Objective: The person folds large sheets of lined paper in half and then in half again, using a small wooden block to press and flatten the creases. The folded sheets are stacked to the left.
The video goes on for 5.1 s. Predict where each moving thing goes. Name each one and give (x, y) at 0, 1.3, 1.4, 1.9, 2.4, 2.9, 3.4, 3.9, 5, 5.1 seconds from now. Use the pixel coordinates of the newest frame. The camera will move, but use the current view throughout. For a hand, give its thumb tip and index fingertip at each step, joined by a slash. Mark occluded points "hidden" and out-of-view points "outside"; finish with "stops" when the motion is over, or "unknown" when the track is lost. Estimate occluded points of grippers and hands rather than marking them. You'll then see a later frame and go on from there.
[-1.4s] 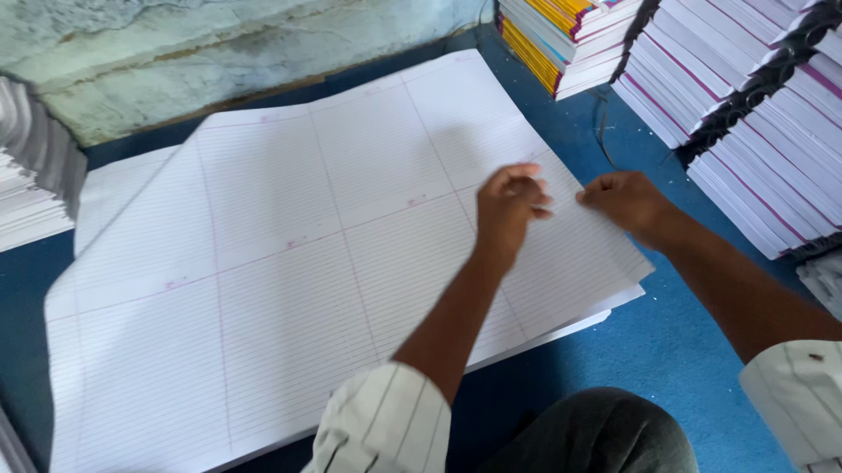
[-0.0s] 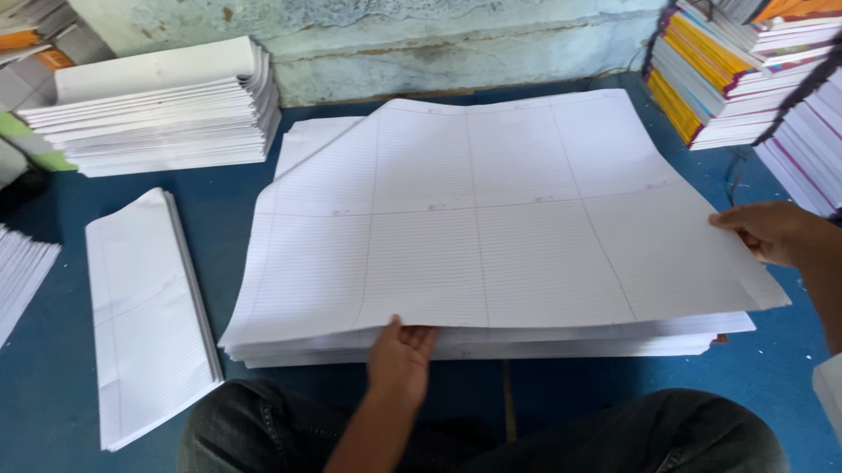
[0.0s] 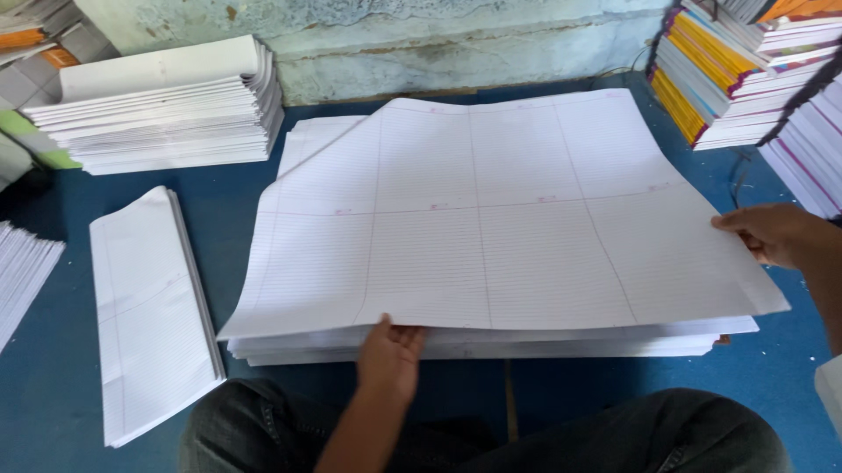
large lined paper sheets: (482, 210) (475, 219) (475, 219) (484, 217) (508, 216) (536, 218) (507, 214) (479, 217) (468, 215) (466, 217)
left hand: (384, 317)/(399, 312) (241, 255)/(243, 271) (241, 249)/(243, 261) (261, 237)/(259, 244) (287, 241)/(287, 249) (313, 241)/(311, 251) (325, 240)/(322, 246) (348, 245)/(345, 257) (392, 227)/(373, 236) (386, 229)/(373, 232)
right hand: (713, 221)/(725, 229) (698, 231)/(698, 248) (700, 231)/(702, 248) (702, 215)/(708, 230) (702, 208)/(710, 219) (715, 163)/(726, 170) (612, 115)/(623, 123) (492, 186)/(503, 194) (375, 236)/(389, 251) (370, 235)/(388, 252)

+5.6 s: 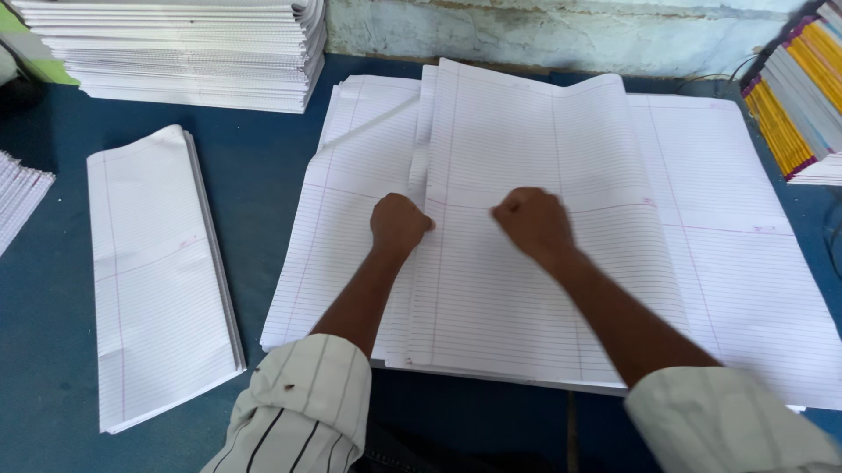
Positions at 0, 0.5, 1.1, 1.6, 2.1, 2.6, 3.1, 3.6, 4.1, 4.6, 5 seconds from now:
large lined paper sheets: (542, 223) (535, 226) (532, 227) (527, 228) (528, 227) (526, 227) stops
left hand: (434, 225)/(416, 229) (413, 220)/(405, 223) (413, 223)/(402, 222) (407, 223)/(395, 219) (410, 227)/(396, 218) (402, 214)/(397, 218) (403, 217)/(396, 222) (407, 216)/(412, 209) (466, 245)/(428, 221) (462, 247)/(443, 208) (461, 248)/(443, 210)
right hand: (493, 211)/(503, 217) (621, 210)/(655, 184) (616, 223)/(643, 197) (619, 221)/(642, 198) (629, 224)/(638, 202) (615, 233)/(631, 199) (613, 239)/(631, 202) (610, 242)/(628, 206) (616, 236)/(632, 204) (766, 253)/(772, 245) (823, 338)/(836, 336)

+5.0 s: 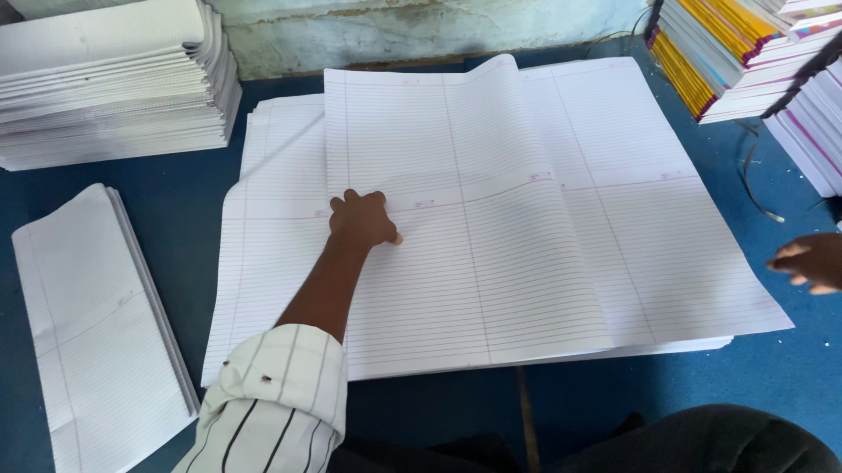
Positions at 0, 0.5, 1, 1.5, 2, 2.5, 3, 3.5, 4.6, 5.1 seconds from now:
small wooden block: hidden hidden (768, 241) (629, 173) (564, 224) (562, 226) (565, 221) (563, 229) (558, 183) (550, 161)
right hand: (758, 263)/(770, 258) (739, 293)/(742, 285) (744, 255)/(753, 240) (647, 186)/(629, 154) (577, 232)/(554, 206) (575, 234)/(555, 211) (576, 228)/(556, 208) (581, 227)/(552, 209) (572, 189)/(558, 168) (564, 169)/(552, 148)

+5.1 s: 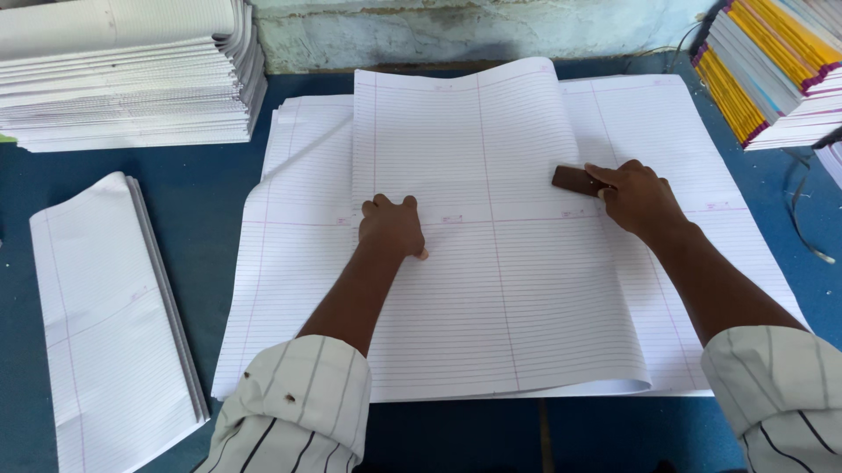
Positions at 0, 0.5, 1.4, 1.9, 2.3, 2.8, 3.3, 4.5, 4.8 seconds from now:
small wooden block: (587, 183) (578, 155) (565, 107) (560, 103) (571, 126) (599, 167) (614, 222) (642, 293) (648, 312)
right hand: (602, 193)/(590, 169) (592, 163)/(580, 140) (570, 119)/(573, 96) (566, 117)/(568, 94) (578, 139)/(576, 115) (607, 179)/(599, 153) (624, 230)/(604, 203) (655, 301)/(625, 272) (664, 320)/(628, 289)

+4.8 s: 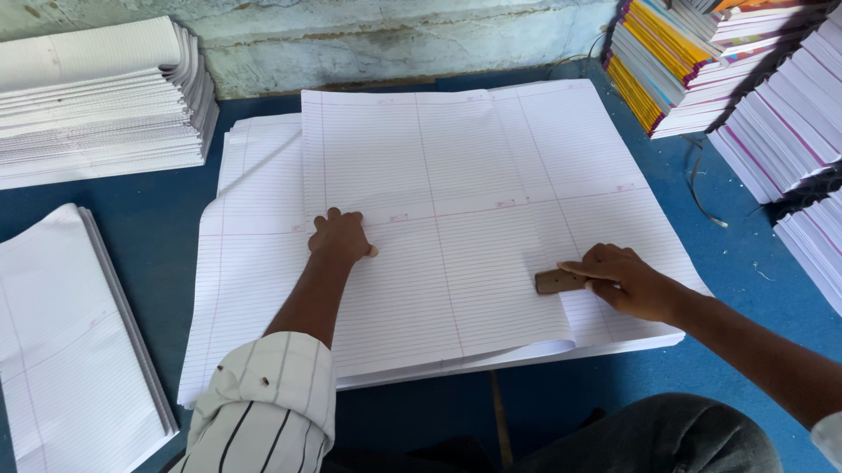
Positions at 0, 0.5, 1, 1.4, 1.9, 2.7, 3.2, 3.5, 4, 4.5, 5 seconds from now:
large lined paper sheets: (430, 229) (430, 230) (430, 230) (431, 228) (432, 228) (435, 226) (433, 228) (435, 228) (470, 222) (466, 221) (459, 222)
small wooden block: (572, 280) (585, 314) (592, 325) (589, 324) (565, 264) (623, 220) (628, 231) stops
left hand: (377, 257)/(357, 223) (377, 257)/(356, 219) (377, 258)/(358, 219) (377, 255)/(358, 219) (378, 255)/(359, 220) (378, 252)/(355, 220) (317, 260)/(309, 267) (311, 259)/(310, 264) (369, 244)/(365, 232) (383, 240)/(379, 228) (388, 243)/(384, 232)
right hand: (590, 287)/(558, 264) (606, 320)/(567, 297) (613, 330)/(571, 308) (615, 330)/(572, 306) (582, 275)/(563, 249) (627, 230)/(626, 208) (549, 232)/(562, 221) (532, 233)/(551, 220) (561, 183)/(547, 193) (519, 214)/(546, 191) (491, 231)/(499, 199)

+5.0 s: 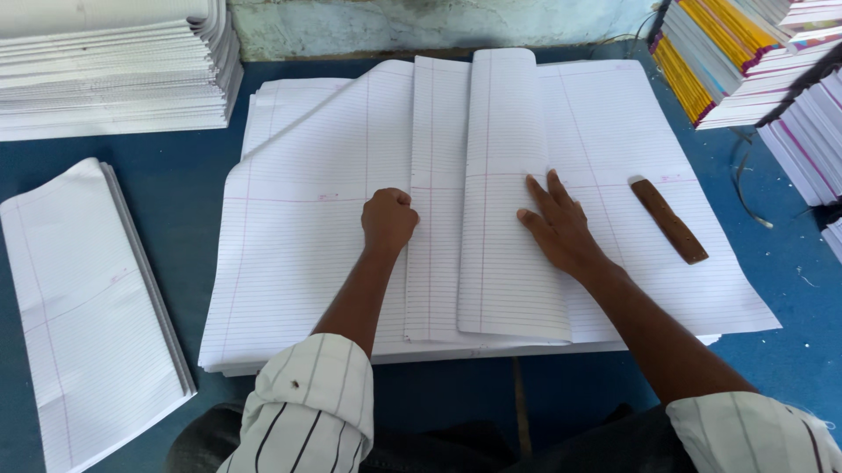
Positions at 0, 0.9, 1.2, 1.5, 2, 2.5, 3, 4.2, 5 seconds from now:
large lined paper sheets: (487, 200) (474, 196) stops
left hand: (411, 217)/(407, 205) (432, 215)/(411, 200) (429, 214)/(412, 200) (426, 215)/(413, 199) (423, 211)/(414, 198) (420, 201)/(414, 205) (416, 200)/(411, 204) (426, 193)/(426, 189) (455, 230)/(447, 174)
right hand: (521, 211)/(531, 178) (476, 226)/(488, 188) (501, 195)/(513, 165) (499, 200)/(511, 170) (494, 206)/(507, 173) (490, 211)/(501, 177) (489, 211)/(497, 181) (525, 191)/(521, 171) (654, 216)/(662, 210)

